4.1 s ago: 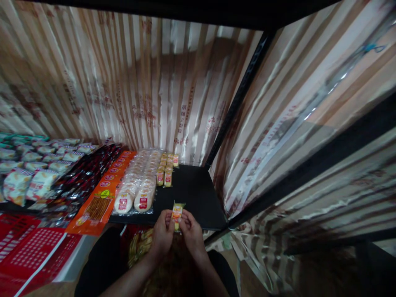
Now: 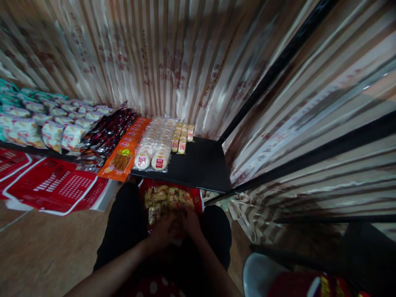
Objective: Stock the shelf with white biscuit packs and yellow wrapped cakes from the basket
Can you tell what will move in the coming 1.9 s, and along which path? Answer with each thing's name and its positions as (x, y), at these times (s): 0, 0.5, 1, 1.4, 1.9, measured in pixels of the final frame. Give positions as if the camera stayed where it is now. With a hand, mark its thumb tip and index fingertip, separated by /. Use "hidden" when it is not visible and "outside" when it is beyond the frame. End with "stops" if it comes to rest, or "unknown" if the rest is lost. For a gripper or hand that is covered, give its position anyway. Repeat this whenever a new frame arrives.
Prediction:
yellow wrapped cake: hidden hidden hidden (190, 193) (200, 164)
left hand: (173, 229)/(179, 223) (174, 203)/(172, 202) unknown
right hand: (183, 213)/(180, 207) (181, 213)/(176, 204) (182, 209)/(180, 200) (190, 200)/(192, 193) (200, 169)/(201, 166)

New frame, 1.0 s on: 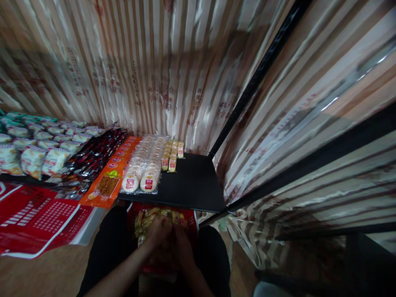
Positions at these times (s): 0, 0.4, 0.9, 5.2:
yellow wrapped cake: hidden (180, 217) (190, 183) (181, 156)
right hand: (173, 236)/(171, 224) (181, 225)/(182, 216) (189, 188)/(191, 184) unknown

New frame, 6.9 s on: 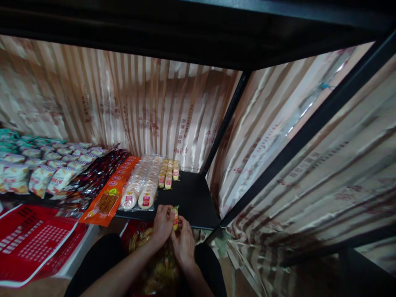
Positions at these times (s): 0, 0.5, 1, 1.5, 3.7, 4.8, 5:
yellow wrapped cake: (175, 219) (185, 195) (181, 180) (178, 176) (176, 175) stops
left hand: (171, 211)/(173, 209) (182, 191)/(182, 187) (181, 189)/(181, 184) (181, 187)/(178, 182) (181, 184)/(180, 180) (146, 238)/(148, 233) (148, 232)/(150, 227)
right hand: (174, 228)/(176, 219) (184, 202)/(185, 195) (181, 188)/(182, 182) (178, 181)/(180, 178) unknown

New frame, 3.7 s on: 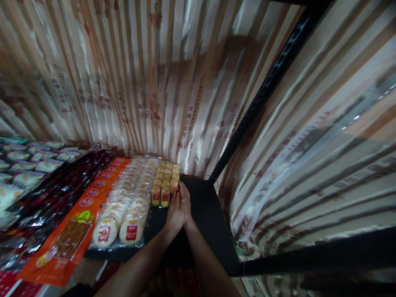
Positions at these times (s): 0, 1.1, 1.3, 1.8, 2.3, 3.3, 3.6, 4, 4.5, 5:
yellow wrapped cake: hidden hidden hidden hidden hidden outside outside outside (177, 245) (181, 211)
left hand: (182, 202)/(181, 193) (131, 287)/(135, 274) (135, 272)/(140, 260) (135, 269)/(140, 264) (137, 278)/(146, 264) outside/(140, 289) outside outside/(154, 286) (173, 247)/(173, 229) (174, 220)/(176, 209)

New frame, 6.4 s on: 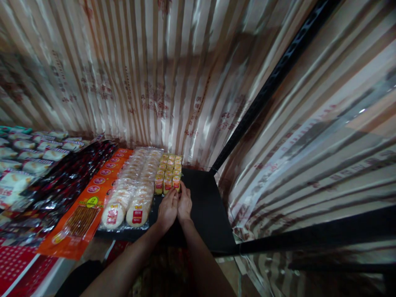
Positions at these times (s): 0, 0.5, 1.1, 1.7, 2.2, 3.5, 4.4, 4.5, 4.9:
yellow wrapped cake: hidden hidden hidden hidden hidden (158, 281) (173, 239) (175, 234) (177, 205)
left hand: (174, 197)/(177, 190) (172, 210)/(177, 201) outside/(149, 289) (155, 267)/(159, 257) (153, 269)/(156, 262) (152, 281)/(160, 255) (168, 240)/(167, 220) (169, 236)/(168, 217) (174, 216)/(171, 197)
right hand: (179, 193)/(180, 182) (180, 197)/(184, 188) (160, 294)/(154, 283) (170, 281)/(168, 262) (167, 281)/(162, 272) (162, 293)/(163, 278) (178, 252)/(176, 245) (179, 245)/(177, 238) (180, 212)/(179, 209)

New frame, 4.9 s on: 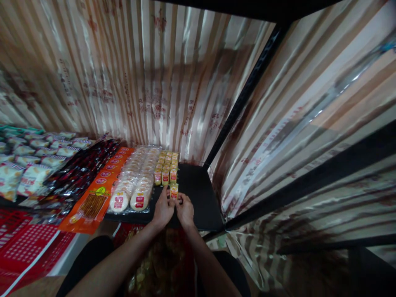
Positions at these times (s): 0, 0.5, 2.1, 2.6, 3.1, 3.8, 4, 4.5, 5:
yellow wrapped cake: (174, 192) (174, 181) stops
yellow wrapped cake: hidden hidden hidden hidden hidden (160, 237) (162, 235) (174, 233) (182, 218)
left hand: (171, 200)/(169, 186) (172, 196)/(175, 186) (163, 230)/(171, 230) (154, 235)/(159, 228) (155, 232)/(159, 229) (152, 232)/(154, 234) (154, 229)/(155, 230) (163, 243)/(165, 246) (170, 219)/(174, 221)
right hand: (176, 199)/(176, 197) (176, 187)/(177, 185) (179, 213)/(178, 208) (167, 235)/(164, 228) (165, 234)/(161, 228) (164, 248)/(165, 238) (170, 244)/(173, 236) (184, 229)/(185, 226) (188, 213)/(187, 213)

